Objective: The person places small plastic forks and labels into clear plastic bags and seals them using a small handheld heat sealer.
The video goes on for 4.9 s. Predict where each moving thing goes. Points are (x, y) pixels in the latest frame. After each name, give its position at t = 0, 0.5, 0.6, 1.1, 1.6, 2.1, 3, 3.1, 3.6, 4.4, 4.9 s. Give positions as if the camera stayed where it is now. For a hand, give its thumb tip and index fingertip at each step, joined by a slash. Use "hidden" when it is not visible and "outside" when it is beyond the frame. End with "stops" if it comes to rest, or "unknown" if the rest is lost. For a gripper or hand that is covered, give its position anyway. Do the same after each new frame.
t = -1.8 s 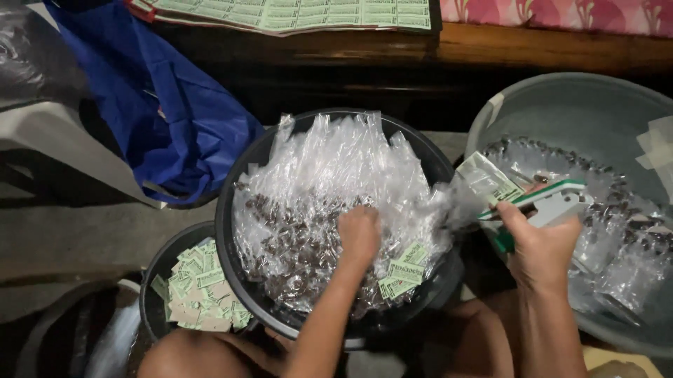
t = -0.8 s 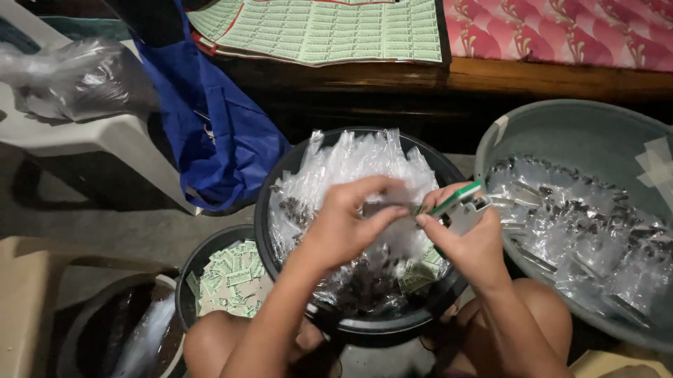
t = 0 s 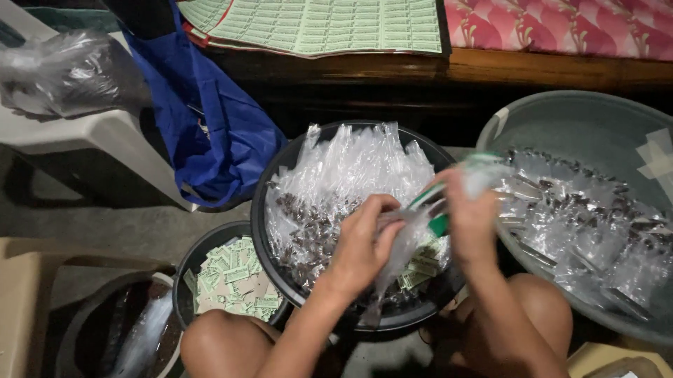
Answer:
green and white stapler: (461, 187) (436, 189) (445, 189) (434, 193) (444, 220) (433, 223) (464, 212) (491, 208) outside (612, 244) (489, 173)
bunch of clear packets with green label: (397, 247) (398, 252) (398, 249) (399, 256) (397, 235) (385, 249) (423, 257) (436, 264) outside (583, 271) hidden
bunch of clear packets with green label: hidden hidden hidden hidden hidden hidden hidden hidden hidden (418, 251) (447, 169)
left hand: (406, 227)/(402, 210) (397, 232)/(387, 220) (392, 234)/(382, 224) (396, 239)/(385, 228) (419, 265)/(364, 205) (361, 214)/(357, 191) (432, 271)/(426, 260) (434, 284)/(435, 265) (389, 286)/(396, 273) (410, 255)/(405, 253) (386, 162)/(387, 147)
right hand: (449, 171)/(436, 183) (415, 179)/(422, 192) (434, 175)/(436, 187) (415, 182)/(420, 192) (415, 232)/(427, 222) (410, 244)/(422, 232) (443, 233)/(452, 212) (465, 221)/(478, 213) outside (578, 246)/(600, 239) (457, 173)/(471, 170)

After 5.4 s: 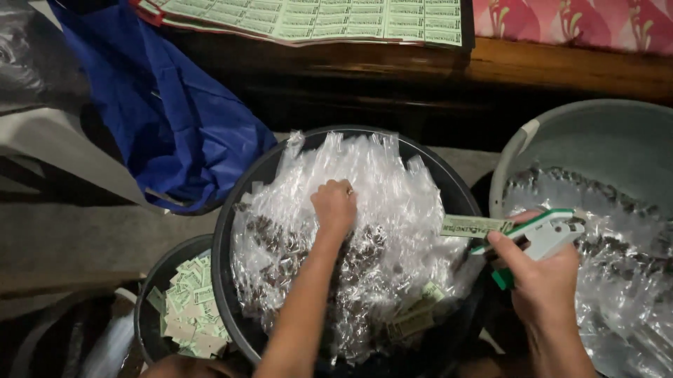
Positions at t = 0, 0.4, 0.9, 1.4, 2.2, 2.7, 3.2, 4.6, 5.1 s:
green and white stapler: (538, 237) (454, 245) (465, 305) (481, 311) (458, 255) (494, 250) (432, 245) (409, 243) (449, 247)
bunch of clear packets with green label: (473, 228) (399, 240) (379, 327) (372, 341) (397, 269) (432, 261) (375, 273) (382, 319) (388, 273)
left hand: (355, 196)/(350, 196) (365, 213)/(354, 207) (397, 326)/(388, 311) (375, 320)/(360, 291) (407, 257)/(406, 236) (339, 179)/(334, 186) (359, 290)/(350, 286) (389, 313)/(378, 293) (378, 256)/(384, 243)
right hand: (484, 235)/(509, 225) (414, 250)/(437, 236) (396, 305)/(425, 290) (439, 288)/(456, 286) (425, 259)/(434, 249) (455, 252)/(467, 250) (391, 252)/(415, 245) (387, 230)/(399, 253) (419, 258)/(428, 247)

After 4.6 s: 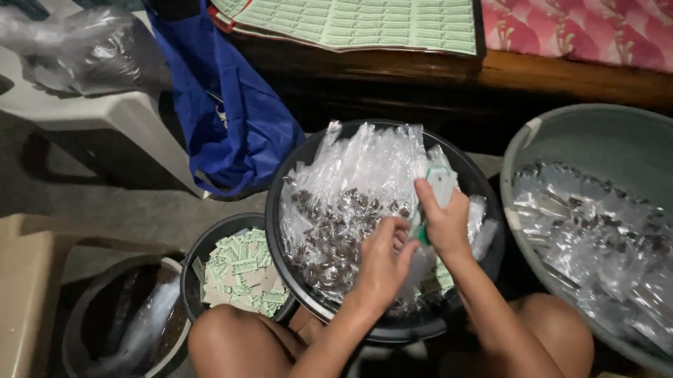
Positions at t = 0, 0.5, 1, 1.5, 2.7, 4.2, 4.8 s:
green and white stapler: (436, 194) (466, 206) (493, 201) (437, 190) (477, 186) (452, 195) (444, 225)
bunch of clear packets with green label: (414, 252) (417, 224) (435, 213) (391, 203) (424, 244) (416, 258) (408, 235)
left hand: (421, 245)/(413, 227) (412, 204)/(415, 198) (326, 162)/(323, 163) (374, 166)/(365, 165) (424, 230)/(423, 215) (412, 242)/(404, 229) (437, 275)/(388, 207)
right hand: (419, 183)/(427, 204) (441, 215)/(448, 208) (463, 210)/(475, 203) (409, 194)/(421, 183) (459, 174)/(449, 190) (433, 180)/(435, 201) (422, 234)/(437, 219)

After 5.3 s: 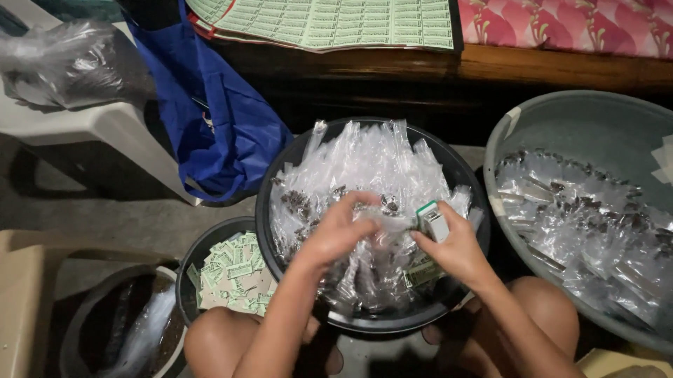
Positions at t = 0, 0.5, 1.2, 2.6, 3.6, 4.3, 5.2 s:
green and white stapler: (432, 222) (447, 221) (670, 132) (475, 210) (474, 192) (457, 172) (454, 204)
bunch of clear packets with green label: (387, 247) (412, 264) (591, 175) hidden hidden hidden hidden
bunch of clear packets with green label: hidden hidden hidden (396, 216) (428, 195) (398, 185) (394, 232)
left hand: (379, 229)/(383, 197) (409, 259)/(402, 191) (397, 277)/(409, 269) (395, 230)/(391, 225) (339, 148)/(339, 149) (406, 216)/(377, 194) (393, 228)/(395, 203)
right hand: (416, 239)/(427, 227) (424, 242)/(441, 223) (647, 157)/outside (450, 231)/(467, 216) (444, 202)/(453, 196) (424, 183)/(439, 171) (414, 213)/(433, 202)

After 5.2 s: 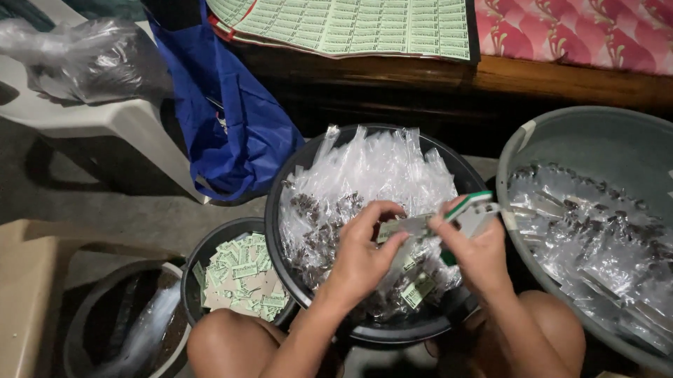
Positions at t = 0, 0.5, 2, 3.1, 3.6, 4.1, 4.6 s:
green and white stapler: (469, 217) (437, 203) (438, 213) (484, 218) (483, 219) (472, 213) (492, 197)
bunch of clear packets with green label: (407, 244) (411, 252) (399, 232) (433, 228) (437, 230) (425, 222) (423, 210)
left hand: (406, 239)/(409, 214) (417, 252)/(412, 241) (343, 188)/(330, 188) (392, 231)/(370, 237) (377, 228)/(366, 227) (368, 173)/(360, 173) (418, 236)/(383, 190)
right hand: (428, 225)/(447, 214) (424, 195)/(429, 212) (413, 224)/(425, 211) (454, 225)/(465, 216) (454, 228)/(465, 217) (447, 214)/(458, 206) (450, 198)/(469, 185)

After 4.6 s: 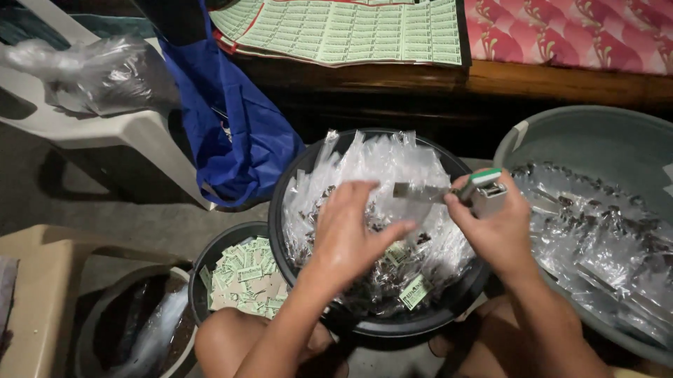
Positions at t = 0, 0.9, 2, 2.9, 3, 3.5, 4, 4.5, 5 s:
green and white stapler: (484, 193) (455, 184) (529, 204) (487, 212) (491, 219) (475, 215) (490, 199) (457, 189) (444, 198)
bunch of clear packets with green label: (419, 208) (422, 243) (467, 208) (419, 220) (422, 232) (418, 252) (409, 249) (411, 249) (418, 257)
left hand: (413, 230)/(379, 189) (418, 229)/(415, 221) (378, 219)/(380, 223) (427, 217)/(415, 161) (440, 222)/(448, 189) (418, 220)/(436, 218) (409, 228)/(408, 206) (409, 233)/(400, 219) (422, 242)/(413, 231)
right hand: (444, 196)/(461, 182) (435, 175)/(439, 190) (495, 205)/(513, 204) (446, 210)/(469, 198) (446, 216)/(470, 205) (431, 225)/(452, 209) (467, 179)/(472, 185) (439, 175)/(447, 193) (428, 187)/(433, 201)

